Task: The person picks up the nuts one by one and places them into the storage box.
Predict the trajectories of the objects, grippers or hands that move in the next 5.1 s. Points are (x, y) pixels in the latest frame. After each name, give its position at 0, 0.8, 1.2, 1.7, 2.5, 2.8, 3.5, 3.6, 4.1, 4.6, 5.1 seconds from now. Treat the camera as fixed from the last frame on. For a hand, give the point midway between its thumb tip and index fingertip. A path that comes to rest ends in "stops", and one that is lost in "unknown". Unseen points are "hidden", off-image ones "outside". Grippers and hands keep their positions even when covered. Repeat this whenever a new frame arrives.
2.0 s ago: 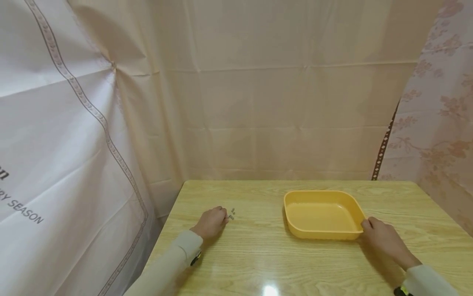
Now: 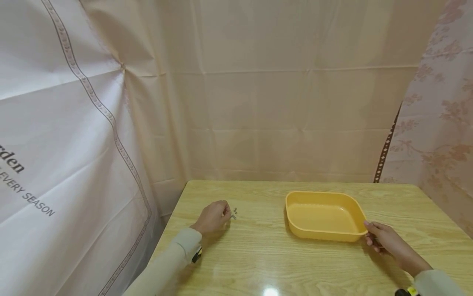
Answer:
small metal nut: (230, 216) (233, 213) (235, 211) (237, 212) (242, 212) (244, 211) (249, 211) (249, 210) (253, 210) (255, 210) (257, 210)
left hand: (230, 213) (233, 211) (235, 210) (237, 210) (242, 210) (244, 209) (249, 209) (249, 209) (253, 209) (255, 209) (258, 208)

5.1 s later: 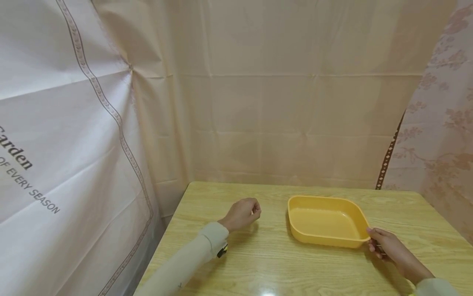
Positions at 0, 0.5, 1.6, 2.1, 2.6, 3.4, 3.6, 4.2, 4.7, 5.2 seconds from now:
small metal nut: (259, 213) (263, 214) (274, 213) (279, 212) (285, 211) (295, 212) (296, 214) (300, 217) hidden hidden
left hand: (260, 212) (263, 213) (273, 212) (279, 210) (284, 210) (294, 213) (296, 214) (301, 218) (303, 219) (304, 222)

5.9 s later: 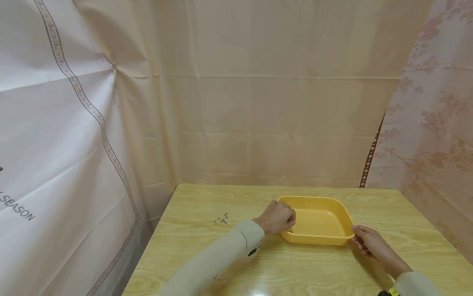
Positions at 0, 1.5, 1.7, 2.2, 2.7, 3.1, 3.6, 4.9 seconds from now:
left hand: (295, 223) (249, 214) (242, 215) (225, 216) (216, 219) (215, 221) stops

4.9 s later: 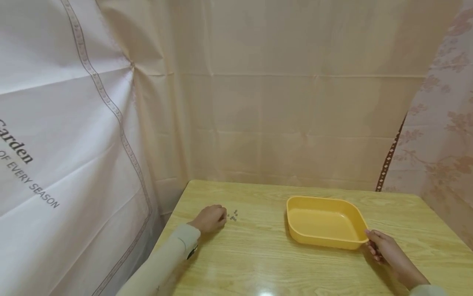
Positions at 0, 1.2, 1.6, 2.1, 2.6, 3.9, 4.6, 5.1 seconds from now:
small metal nut: hidden hidden hidden (231, 215) (233, 213) (240, 211) (244, 210) (248, 210)
left hand: (225, 220) (228, 218) (228, 217) (231, 216) (234, 213) (241, 211) (245, 210) (249, 210)

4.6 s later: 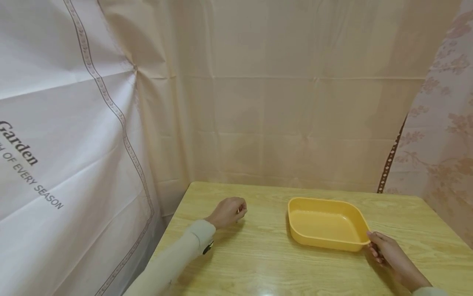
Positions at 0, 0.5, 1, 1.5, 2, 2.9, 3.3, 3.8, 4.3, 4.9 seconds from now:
small metal nut: (245, 211) (249, 211) (254, 211) (258, 211) (261, 211) (268, 211) (273, 211) (278, 209) (281, 207) (289, 210)
left hand: (247, 211) (250, 211) (255, 211) (259, 211) (262, 211) (269, 211) (274, 211) (279, 210) (281, 208) (289, 210)

